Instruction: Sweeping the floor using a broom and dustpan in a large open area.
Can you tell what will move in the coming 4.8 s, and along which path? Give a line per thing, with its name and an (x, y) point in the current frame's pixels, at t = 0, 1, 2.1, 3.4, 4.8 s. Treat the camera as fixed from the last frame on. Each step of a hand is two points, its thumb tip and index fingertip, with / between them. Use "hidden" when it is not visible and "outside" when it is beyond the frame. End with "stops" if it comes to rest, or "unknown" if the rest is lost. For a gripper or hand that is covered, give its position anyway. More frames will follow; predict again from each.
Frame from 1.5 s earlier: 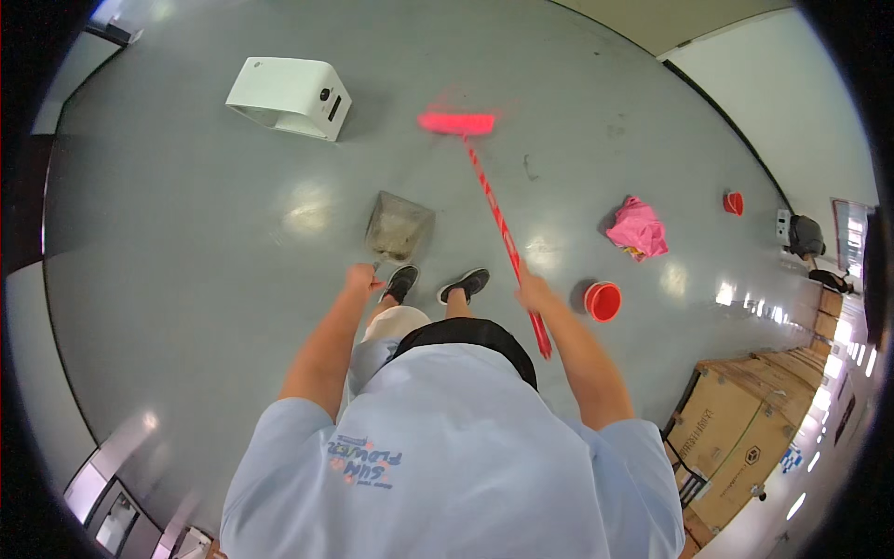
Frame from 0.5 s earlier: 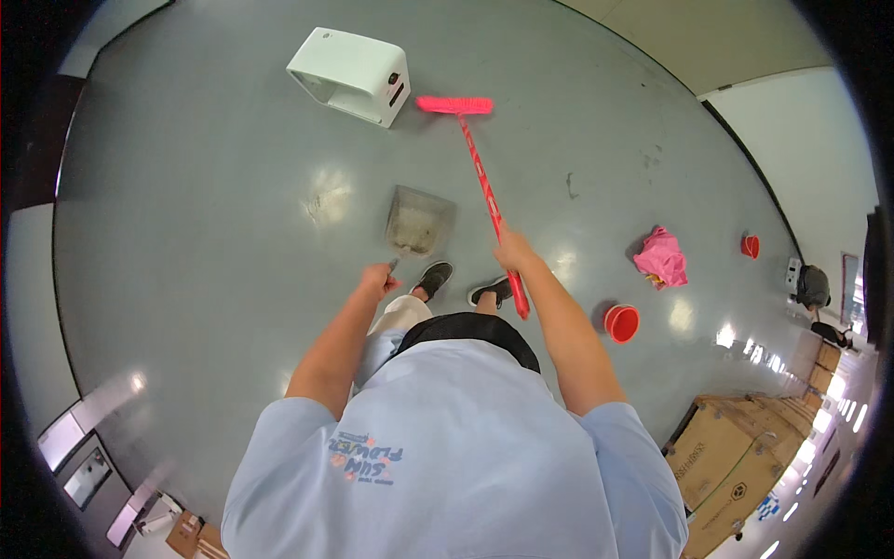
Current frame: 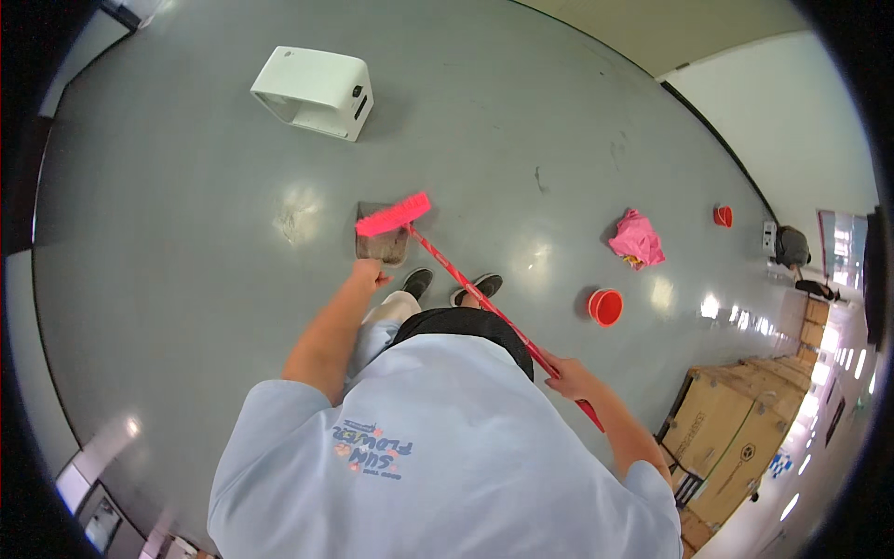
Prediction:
red broom with pink bristles: (444, 260) (472, 283) (564, 264) (671, 218) (654, 182)
gray long-handled dustpan: (381, 240) (398, 242) (441, 241) (556, 180) (565, 161)
left hand: (381, 265)/(382, 263) (366, 269)/(365, 272) (380, 258)/(379, 258) (519, 191)/(518, 191) (536, 165)/(533, 167)
right hand: (553, 382)/(543, 346) (541, 419)/(540, 384) (576, 404)/(574, 378) (663, 271)/(662, 262) (690, 274)/(682, 255)

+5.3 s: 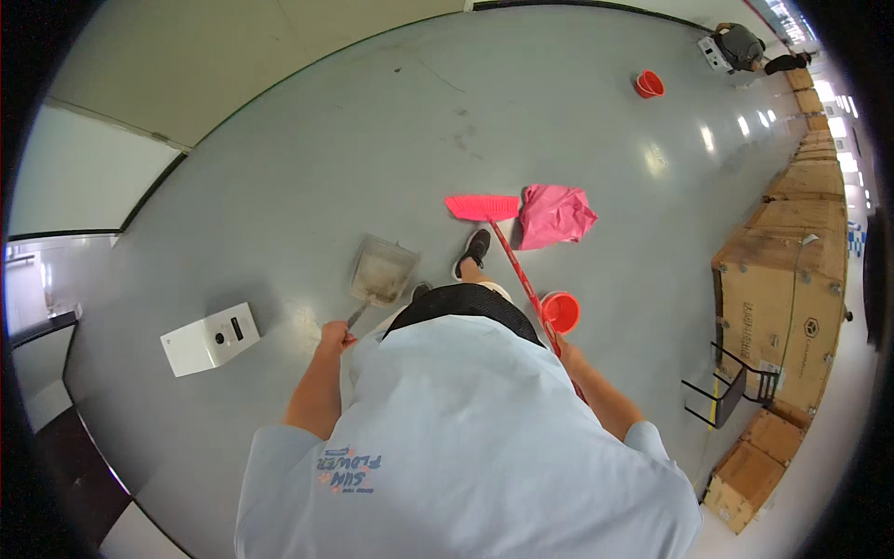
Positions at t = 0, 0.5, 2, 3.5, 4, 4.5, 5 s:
red broom with pink bristles: (513, 260) (517, 177) (523, 25) outside (485, 30) (442, 10) (478, 43)
gray long-handled dustpan: (383, 273) (384, 236) (424, 74) (416, 70) stops
left hand: (347, 325)/(348, 326) (346, 285)/(343, 286) (406, 87)/(407, 88) (410, 75)/(399, 80) (509, 31)/(495, 52) (520, 45)/(521, 59) (532, 68)/(532, 78)
right hand: (555, 358)/(560, 331) (555, 268)/(558, 251) (575, 68)/(575, 64) (527, 7)/(520, 4) (573, 25)/(555, 22) (499, 24)/(488, 16) (577, 48)/(559, 43)

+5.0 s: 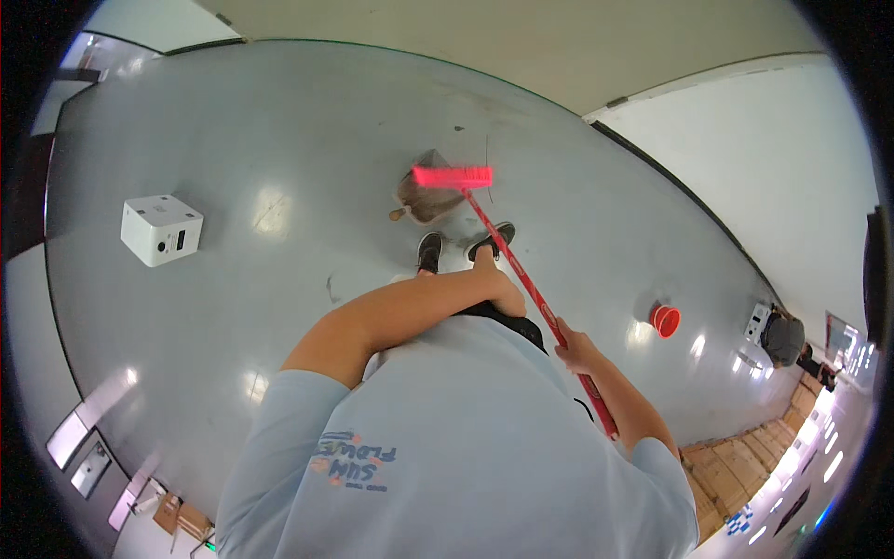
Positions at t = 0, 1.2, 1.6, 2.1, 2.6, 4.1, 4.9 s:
red broom with pink bristles: (497, 239) (564, 239) (501, 229) (512, 197) (527, 258) (482, 173) (408, 167)
gray long-handled dustpan: (429, 196) (429, 196) (429, 196) (440, 192) (433, 201) (398, 214) (374, 228)
left hand: (512, 314)/(511, 311) (515, 323)/(504, 317) (507, 317)/(498, 312) (397, 210)/(394, 199) (379, 214)/(382, 213) (336, 265)/(337, 258) (336, 293)/(338, 288)
right hand: (563, 348)/(564, 316) (566, 334)/(568, 316) (559, 351)/(556, 327) (535, 280)/(543, 251) (542, 364)/(551, 342) (511, 262)/(512, 242) (451, 228)/(450, 212)

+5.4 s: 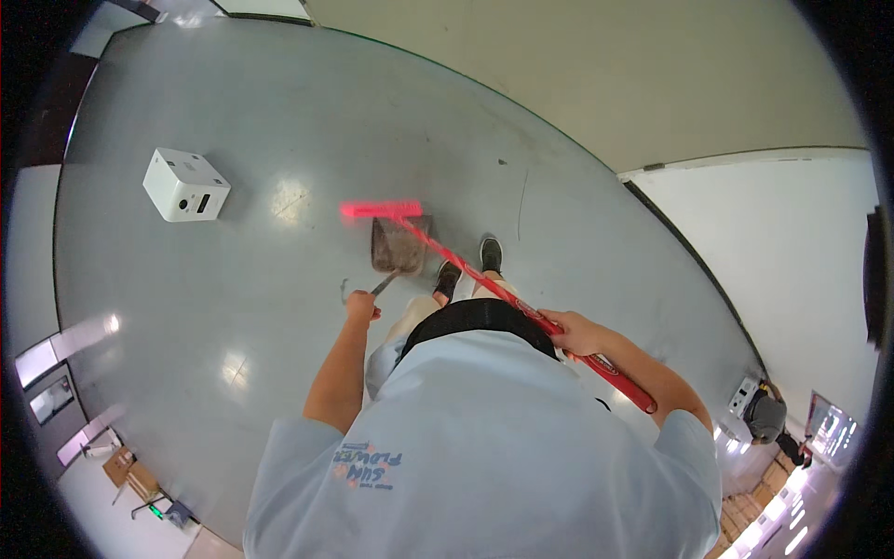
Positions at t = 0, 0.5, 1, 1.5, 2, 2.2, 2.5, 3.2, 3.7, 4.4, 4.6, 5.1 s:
red broom with pink bristles: (450, 256) (511, 211) (442, 144) (378, 85) (425, 87) (387, 69) (321, 54) (253, 49) (232, 32) (219, 33) (213, 43) (183, 39)
gray long-handled dustpan: (400, 245) (395, 250) (371, 272) (336, 229) (300, 162) (299, 152) (294, 151) (235, 143) (207, 105) (203, 79) (204, 87) (202, 87)
left hand: (373, 298)/(372, 294) (372, 338)/(373, 334) (372, 346)/(375, 345) (333, 302)/(338, 301) (313, 242)/(318, 241) (307, 225)/(313, 224) (298, 216)/(303, 215) (237, 185)/(243, 184) (205, 133)/(211, 133) (197, 98)/(202, 98) (198, 102)/(203, 101) (198, 109)/(202, 110)
right hand: (556, 339)/(541, 311) (602, 289)/(591, 264) (526, 193)/(514, 176) (475, 126)/(465, 106) (538, 104)/(521, 90) (500, 68)/(482, 60) (394, 46)/(384, 44) (299, 40)/(297, 38) (280, 3)/(275, 5) (252, 13)/(249, 14) outside/(246, 2) (207, 22)/(209, 22)

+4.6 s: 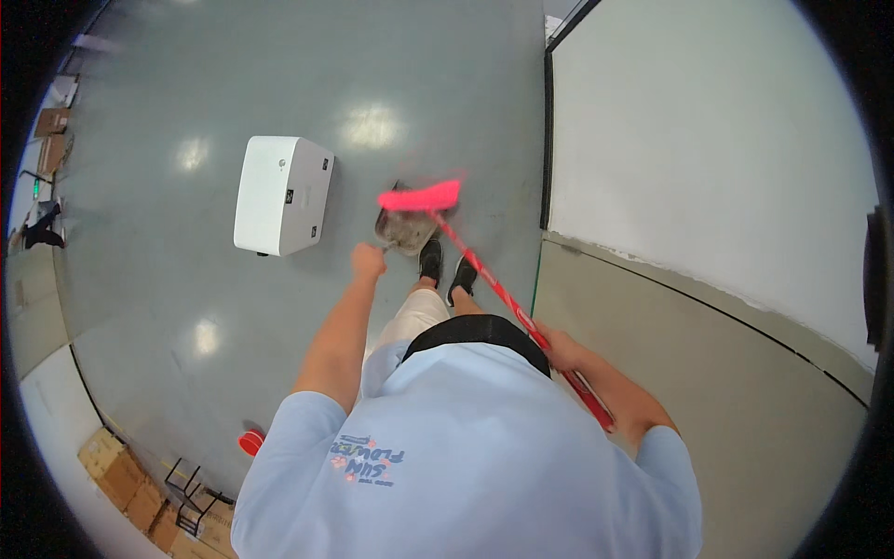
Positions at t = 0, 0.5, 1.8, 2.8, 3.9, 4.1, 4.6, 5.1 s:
red broom with pink bristles: (471, 256) (486, 121) (458, 154) (429, 24) outside outside outside outside
gray long-handled dustpan: (407, 226) (407, 217) (388, 212) (361, 65) (345, 55) (347, 47) (351, 34) (369, 18)
left hand: (380, 251)/(384, 258) (368, 272)/(372, 267) (355, 263)/(360, 263) (323, 120)/(330, 125) (332, 86)/(330, 91) (329, 82)/(330, 85) (334, 71)/(338, 73) (345, 52)/(347, 55)
right hand: (544, 347)/(537, 318) (519, 193)/(522, 179) (539, 248)/(532, 214) (477, 64)/(475, 52) outside outside outside outside

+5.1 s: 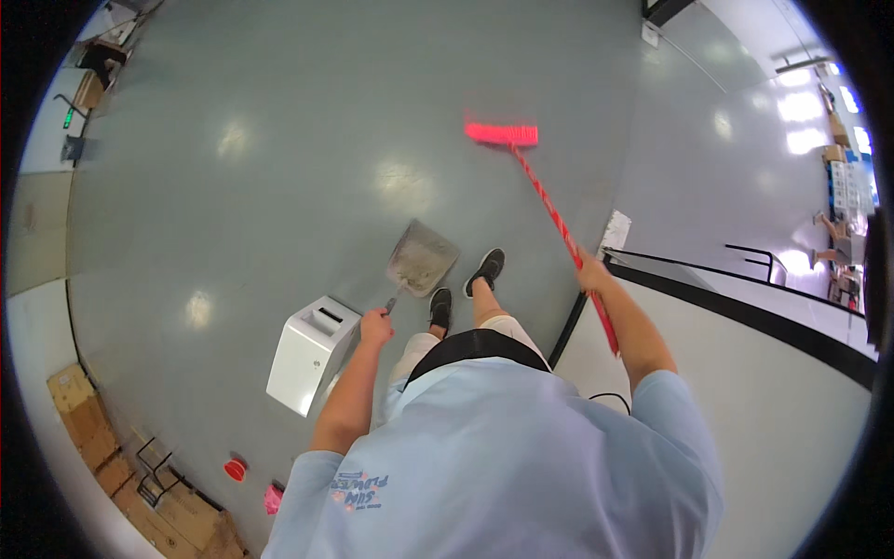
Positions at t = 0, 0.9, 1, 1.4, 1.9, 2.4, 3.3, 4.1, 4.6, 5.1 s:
red broom with pink bristles: (541, 191) (520, 240) (534, 243) (478, 323) (586, 262) (605, 218) (642, 194) (718, 133) (697, 118) (716, 125)
gray long-handled dustpan: (420, 259) (416, 267) (417, 268) (421, 270) (439, 264) (454, 215) (559, 81) (632, 55) (646, 42) (661, 37)
left hand: (387, 317)/(389, 311) (390, 310)/(388, 309) (390, 312)/(388, 310) (393, 306)/(389, 305) (379, 308)/(381, 305) (380, 247)/(381, 248) (504, 72)/(502, 77) (591, 40)/(586, 44) (616, 23)/(610, 26) (631, 19)/(626, 22)
right hand: (581, 270)/(579, 250) (560, 347)/(564, 315) (557, 343)/(563, 311) (544, 416)/(539, 387) (578, 368)/(592, 342) (577, 314)/(592, 301) (605, 272)/(604, 277) (707, 183)/(711, 184) (693, 164)/(694, 165) (709, 161)/(712, 166)

